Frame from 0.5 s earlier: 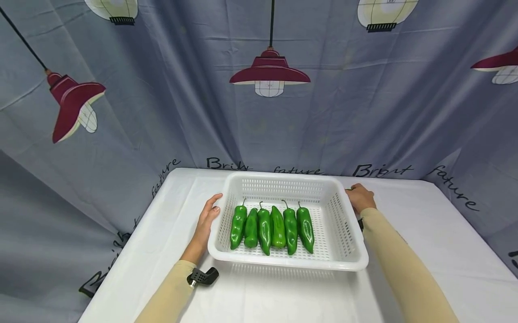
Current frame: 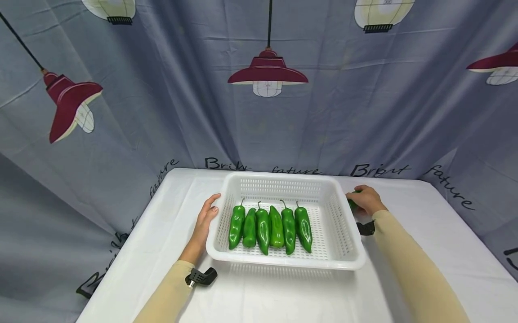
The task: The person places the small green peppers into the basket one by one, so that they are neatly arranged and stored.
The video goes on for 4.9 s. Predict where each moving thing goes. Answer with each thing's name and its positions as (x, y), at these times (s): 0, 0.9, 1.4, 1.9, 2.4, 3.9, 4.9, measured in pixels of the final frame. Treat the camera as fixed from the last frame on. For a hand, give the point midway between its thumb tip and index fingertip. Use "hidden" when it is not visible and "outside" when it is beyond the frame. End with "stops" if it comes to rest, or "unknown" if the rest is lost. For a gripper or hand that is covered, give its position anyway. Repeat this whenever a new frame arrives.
green pepper: (353, 205) (358, 217) (358, 221) (361, 223) (369, 210) (333, 207) (320, 216)
right hand: (358, 192) (354, 210) (357, 214) (362, 214) (371, 199) (331, 196) (318, 207)

